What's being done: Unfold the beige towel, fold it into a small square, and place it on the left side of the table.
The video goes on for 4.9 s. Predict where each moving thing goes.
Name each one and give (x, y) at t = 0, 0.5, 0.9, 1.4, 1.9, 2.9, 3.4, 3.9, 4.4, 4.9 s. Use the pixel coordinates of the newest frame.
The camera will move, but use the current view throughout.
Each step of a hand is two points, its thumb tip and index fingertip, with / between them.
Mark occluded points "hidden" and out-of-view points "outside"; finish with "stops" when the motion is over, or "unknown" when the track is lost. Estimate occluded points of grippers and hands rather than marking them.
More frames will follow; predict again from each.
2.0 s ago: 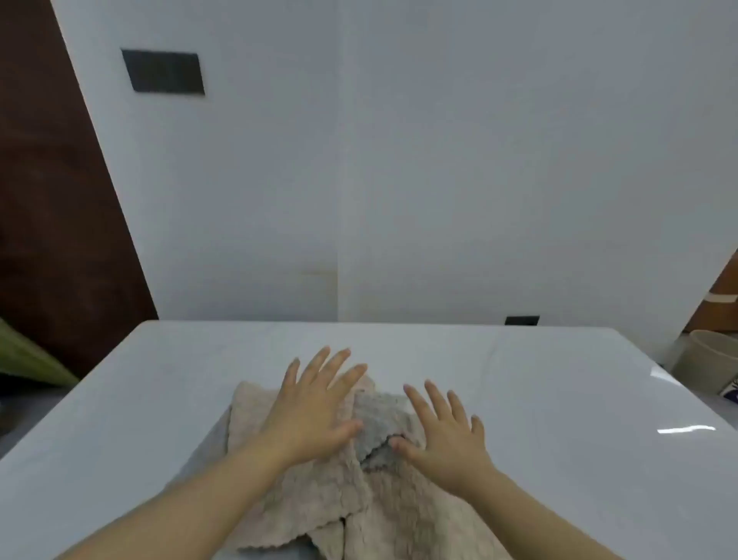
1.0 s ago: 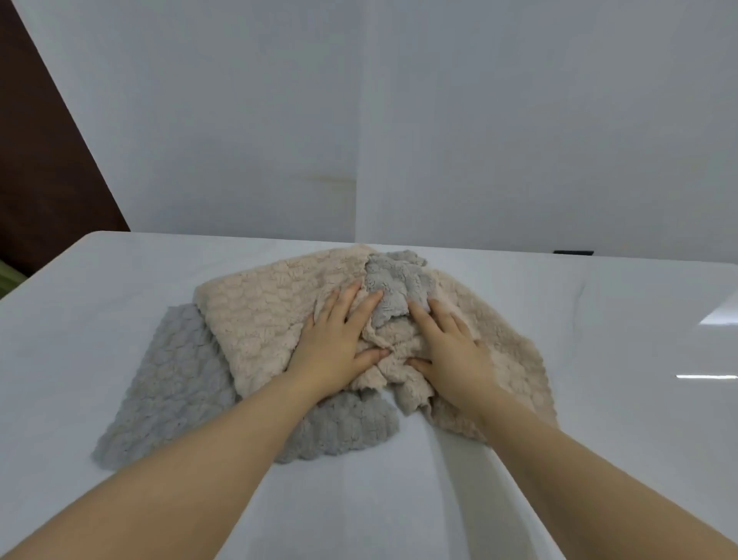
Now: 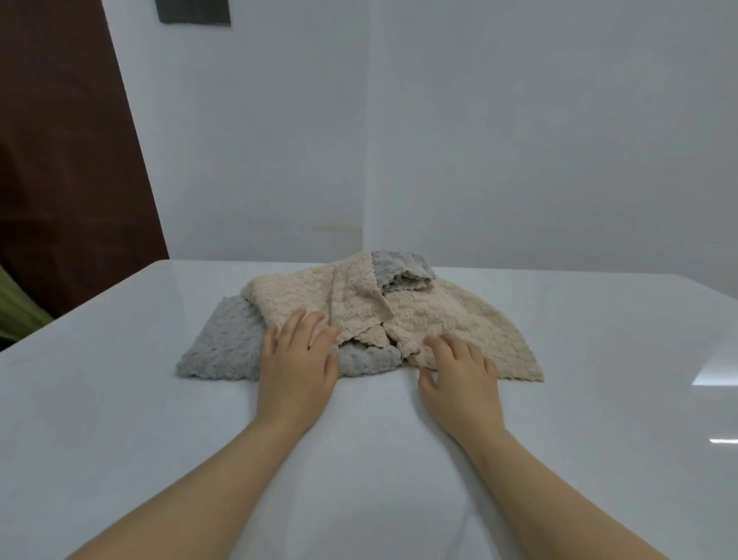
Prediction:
beige textured towel: (321, 297) (322, 304) (312, 332) (325, 424) (344, 426) (374, 405) (396, 446) (408, 481) (395, 508) (387, 479)
left hand: (328, 353)/(332, 337) (287, 327)/(294, 309) (296, 370)/(321, 348) (284, 405)/(288, 378) (286, 376)/(284, 362) (299, 363)/(307, 364) (364, 427)/(370, 424) (365, 410)/(371, 383) (341, 412)/(333, 385) (297, 358)/(305, 338)
right hand: (427, 365)/(423, 332) (428, 351)/(430, 327) (433, 388)/(428, 356) (420, 398)/(422, 372) (424, 374)/(413, 363) (381, 445)/(382, 440) (444, 405)/(458, 428) (452, 409)/(445, 385) (435, 416)/(428, 381) (453, 375)/(448, 361)

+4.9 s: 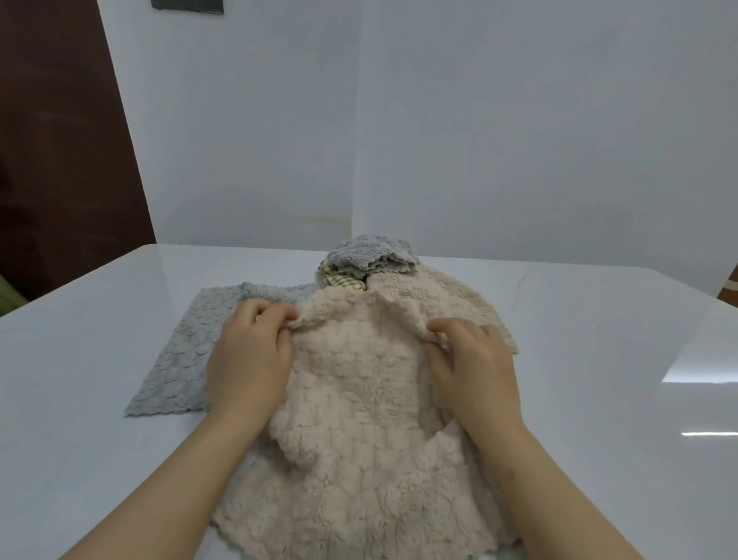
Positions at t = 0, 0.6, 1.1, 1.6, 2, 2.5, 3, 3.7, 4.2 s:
beige textured towel: (367, 430) (362, 434) (363, 421) (369, 421) (377, 430) (370, 423) (375, 385) (366, 371) (372, 384)
left hand: (284, 322)/(293, 305) (280, 338)/(300, 338) (301, 336)/(291, 321) (301, 376)/(293, 352) (295, 485)/(291, 470) (254, 489)/(276, 473) (262, 370)/(266, 386) (284, 333)/(284, 340) (284, 346)/(290, 347)
right hand: (429, 339)/(425, 327) (446, 347)/(433, 333) (447, 336)/(442, 338) (437, 373)/(437, 377) (449, 455)/(465, 464) (467, 496)/(449, 464) (505, 423)/(477, 381) (457, 348)/(454, 354) (469, 347)/(466, 356)

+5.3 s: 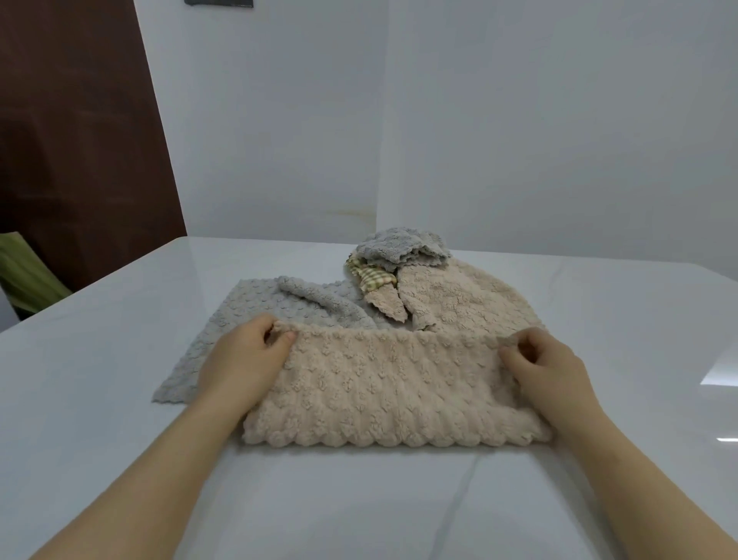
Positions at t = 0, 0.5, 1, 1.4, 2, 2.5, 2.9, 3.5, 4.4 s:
beige textured towel: (395, 387) (393, 394) (389, 385) (391, 371) (391, 350) (408, 402) (410, 358) (412, 354) (415, 372)
left hand: (291, 323)/(279, 342) (303, 340)/(301, 342) (306, 314)/(306, 311) (292, 299)/(291, 295) (277, 273)/(269, 287) (317, 358)/(313, 345) (301, 319)/(293, 298) (294, 296)/(300, 287) (355, 341)/(340, 298)
right hand: (503, 344)/(505, 356) (479, 360)/(473, 353) (467, 349)/(472, 346) (489, 332)/(489, 328) (550, 310)/(532, 301) (489, 361)/(490, 355) (522, 316)/(531, 297) (531, 299)/(530, 299) (495, 361)/(523, 339)

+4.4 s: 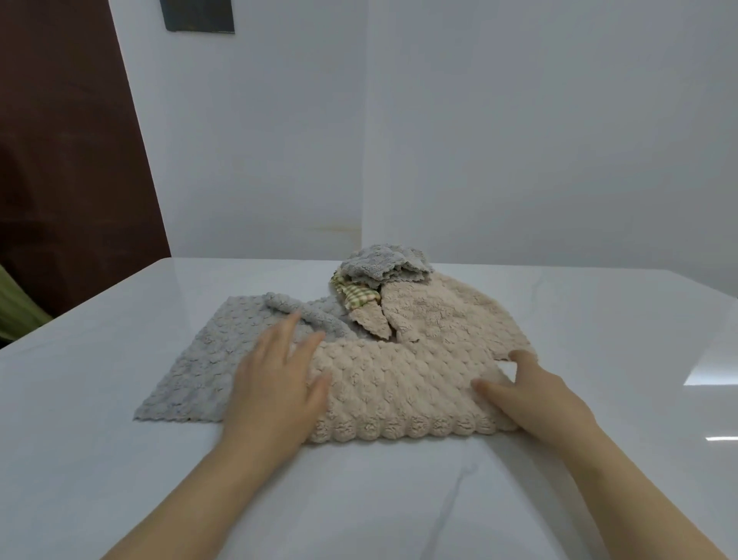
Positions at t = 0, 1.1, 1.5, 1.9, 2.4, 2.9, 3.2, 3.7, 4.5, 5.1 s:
beige textured towel: (398, 390) (388, 387) (328, 390) (335, 388) (336, 388) (339, 393) (337, 389) (335, 380) (337, 383) (303, 359)
left hand: (336, 362)/(322, 319) (362, 393)/(361, 361) (282, 336)/(297, 341) (308, 367)/(309, 344) (328, 375)/(329, 343) (330, 396)/(336, 357) (328, 389)/(294, 346) (328, 381)/(293, 340) (305, 380)/(312, 359) (280, 365)/(273, 334)
right hand: (476, 376)/(503, 352) (465, 331)/(472, 329) (338, 298)/(325, 306) (369, 355)/(364, 349) (340, 374)/(343, 343) (349, 382)/(350, 355) (360, 368)/(392, 360) (353, 377)/(367, 370) (361, 366)/(385, 321) (335, 366)/(345, 346)

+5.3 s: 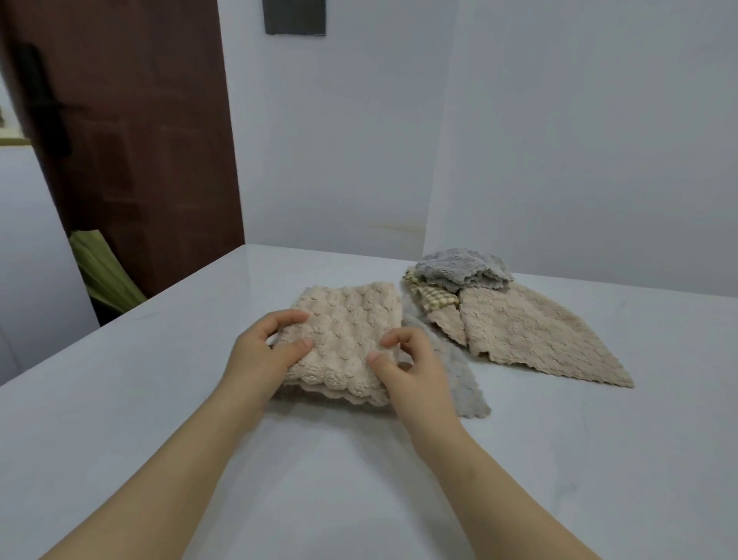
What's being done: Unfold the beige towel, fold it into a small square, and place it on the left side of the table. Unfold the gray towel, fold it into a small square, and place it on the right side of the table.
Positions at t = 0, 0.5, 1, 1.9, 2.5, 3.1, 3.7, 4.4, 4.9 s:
beige textured towel: (343, 342) (183, 328) (173, 303) stops
gray textured towel: (452, 369) (452, 369) (452, 369) (345, 345) (375, 398) (400, 460) (388, 460) (475, 417) (474, 423)
left hand: (314, 335)/(313, 314) (147, 325)/(158, 317) (152, 302)/(149, 295) (276, 340)/(291, 332) (351, 418)/(338, 425) (368, 389)/(361, 394) (332, 352)/(344, 346) (415, 325)/(427, 284) (434, 352)/(433, 335)
right hand: (369, 352)/(379, 345) (213, 330)/(211, 321) (196, 307)/(204, 305) (360, 366)/(355, 360) (430, 395)/(437, 422) (447, 374)/(458, 396) (441, 378)/(424, 368) (547, 355)/(538, 318) (518, 365)/(518, 367)

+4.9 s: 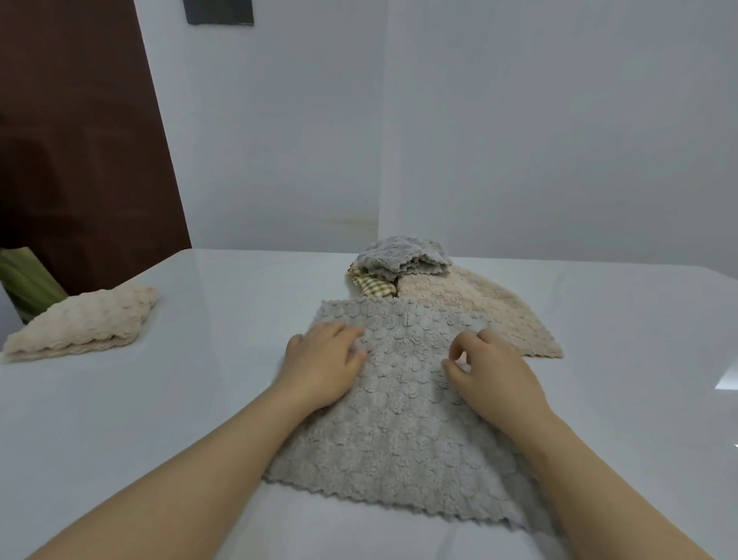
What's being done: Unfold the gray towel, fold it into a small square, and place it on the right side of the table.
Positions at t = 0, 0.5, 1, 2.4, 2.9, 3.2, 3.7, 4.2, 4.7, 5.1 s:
gray textured towel: (406, 410) (391, 391) (393, 371) (386, 396) (386, 423) (383, 407) (381, 410) (381, 414) (376, 405) (373, 398)
left hand: (364, 342)/(366, 325) (364, 412)/(375, 394) (340, 418)/(354, 404) (293, 358)/(298, 359) (278, 354)/(282, 361) (276, 344)/(279, 350) (282, 357)/(281, 356) (288, 364)/(286, 362) (276, 355)/(272, 346) (270, 332)/(262, 328)
right hand: (444, 347)/(446, 349) (410, 525)/(396, 452) (429, 414)/(414, 402) (475, 375)/(475, 376) (481, 366)/(485, 370) (482, 351)/(483, 357) (461, 364)/(467, 367) (457, 371)/(461, 371) (463, 358)/(465, 349) (468, 347)/(472, 343)

